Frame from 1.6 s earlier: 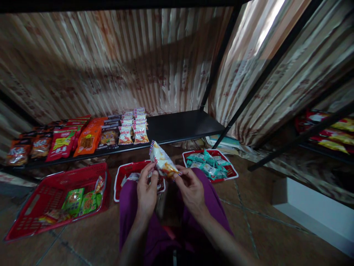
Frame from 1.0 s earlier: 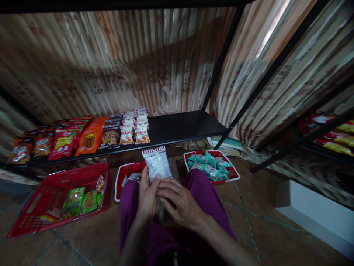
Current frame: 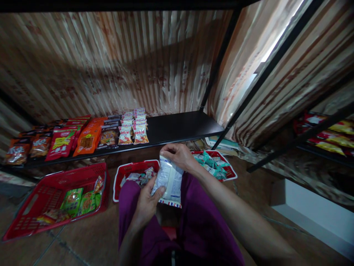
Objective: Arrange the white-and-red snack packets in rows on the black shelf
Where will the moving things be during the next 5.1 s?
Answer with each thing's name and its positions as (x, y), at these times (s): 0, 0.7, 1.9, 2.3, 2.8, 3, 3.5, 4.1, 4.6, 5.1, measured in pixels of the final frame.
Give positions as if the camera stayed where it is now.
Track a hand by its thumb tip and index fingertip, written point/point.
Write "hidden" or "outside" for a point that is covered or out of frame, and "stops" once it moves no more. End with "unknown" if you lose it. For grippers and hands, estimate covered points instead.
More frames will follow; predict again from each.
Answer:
white-and-red snack packet: (169, 182) (160, 176) (150, 169) (154, 168) (161, 166) (160, 168) (159, 167) (165, 170) (170, 152) (163, 120)
left hand: (165, 187)/(165, 175) (155, 183)/(154, 173) (153, 178)/(150, 171) (144, 179)/(149, 171) (150, 177)/(147, 171) (151, 175)/(150, 169) (155, 174)/(153, 171) (158, 159)/(156, 161) (165, 139)/(163, 142) (160, 124)/(157, 121)
right hand: (161, 152)/(161, 155) (164, 153)/(164, 156) (156, 183)/(153, 167) (153, 187)/(155, 169) (165, 174)/(163, 165) (165, 171)/(163, 167) (167, 170)/(163, 166) (173, 172)/(168, 168) (176, 153)/(171, 151) (165, 121)/(164, 122)

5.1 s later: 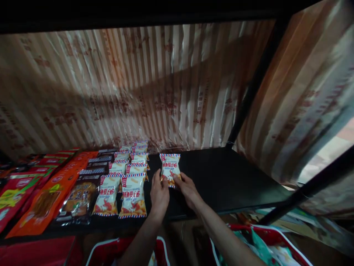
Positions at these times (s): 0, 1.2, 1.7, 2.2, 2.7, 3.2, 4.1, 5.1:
white-and-red snack packet: (170, 169) (157, 151) (155, 154) stops
left hand: (165, 178)/(160, 170) (158, 164)/(155, 158) (165, 226)/(172, 218) outside outside outside unknown
right hand: (173, 174)/(172, 173) (161, 157)/(162, 151) (169, 175)/(167, 171) outside outside unknown

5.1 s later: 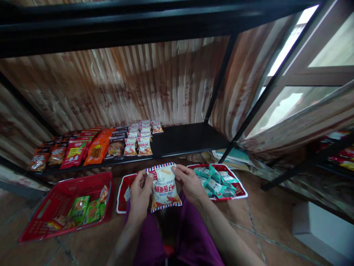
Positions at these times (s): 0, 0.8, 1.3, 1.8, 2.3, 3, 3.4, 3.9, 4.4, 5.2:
white-and-red snack packet: (164, 187) (170, 186) (168, 185) (174, 187) (173, 183) (158, 171) (155, 171) (153, 175) (155, 176) (157, 180)
left hand: (153, 174)/(153, 175) (153, 168)/(156, 170) (164, 182)/(162, 173) (169, 183)/(166, 173) (166, 185)/(164, 175) (157, 179)/(149, 170) (155, 178)/(148, 171) (155, 174)/(152, 173) (154, 174)/(153, 173) (145, 168)/(143, 166)
right hand: (172, 168)/(173, 174) (174, 165)/(173, 165) (175, 164)/(173, 165) (177, 166)/(177, 168) (175, 164)/(176, 166) (175, 167)/(171, 165) (166, 180)/(166, 174) (163, 184)/(164, 179) (162, 187)/(163, 180) (170, 190)/(169, 190)

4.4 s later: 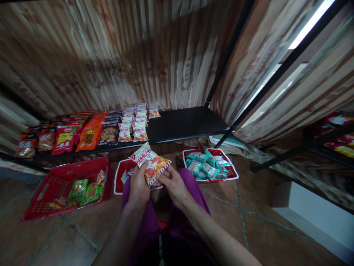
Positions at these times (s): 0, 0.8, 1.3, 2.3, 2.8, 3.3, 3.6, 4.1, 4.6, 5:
white-and-red snack packet: (150, 163) (151, 167) (151, 171) (156, 158) (152, 161) (149, 161) (153, 163) (153, 162) (156, 167) (153, 175)
left hand: (149, 161)/(148, 160) (138, 156)/(137, 153) (139, 159)/(134, 159) (144, 159)/(142, 157) (138, 154)/(139, 156) (136, 156)/(135, 157) (138, 157)/(138, 159) (136, 156)/(137, 161) (138, 158)/(139, 157) (142, 158)/(142, 160)
right hand: (156, 175)/(158, 167) (165, 177)/(164, 177) (166, 172)/(164, 166) (171, 169)/(166, 165) (165, 182)/(155, 177) (171, 172)/(172, 165) (163, 173)/(161, 170) (167, 172)/(165, 169) (173, 167)/(174, 164) (169, 171)/(169, 167)

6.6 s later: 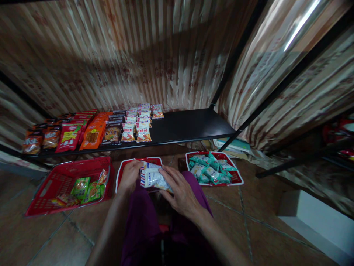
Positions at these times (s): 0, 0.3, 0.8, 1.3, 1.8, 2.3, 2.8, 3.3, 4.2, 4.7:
white-and-red snack packet: (155, 177) (165, 169) (166, 174) (163, 173) (163, 175) (167, 172) (171, 141) (167, 119) (163, 113) (163, 114)
left hand: (146, 163)/(146, 166) (145, 158)/(146, 163) (160, 168)/(160, 167) (161, 166)/(159, 166) (159, 164)/(159, 161) (165, 161)/(164, 159) (167, 145)/(164, 142) (165, 125)/(161, 123) (161, 121)/(159, 117) (162, 122)/(160, 118)
right hand: (163, 190)/(160, 170) (168, 178)/(171, 162) (171, 171)/(167, 166) (168, 175)/(167, 165) (168, 178)/(168, 166) (173, 169)/(168, 166) (176, 139)/(173, 140) (169, 122)/(169, 120) (165, 116)/(167, 114) (164, 117)/(167, 116)

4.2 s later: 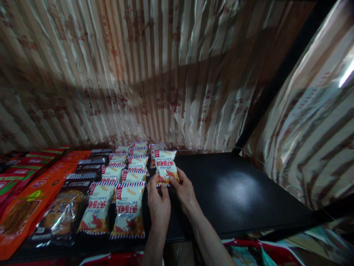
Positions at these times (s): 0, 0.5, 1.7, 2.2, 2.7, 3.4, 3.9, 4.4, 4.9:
white-and-red snack packet: (166, 168) (165, 167) (158, 160) (160, 162) (158, 162) (157, 167) stops
left hand: (162, 185)/(159, 174) (164, 184)/(160, 172) (162, 185)/(158, 171) (162, 185)/(158, 171) (161, 183)/(157, 172) (176, 204)/(181, 196) unknown
right hand: (170, 176)/(172, 167) (168, 174)/(172, 169) (164, 169)/(165, 166) (163, 170)/(166, 165) (163, 172)/(163, 168) (182, 234)/(183, 215) outside outside outside

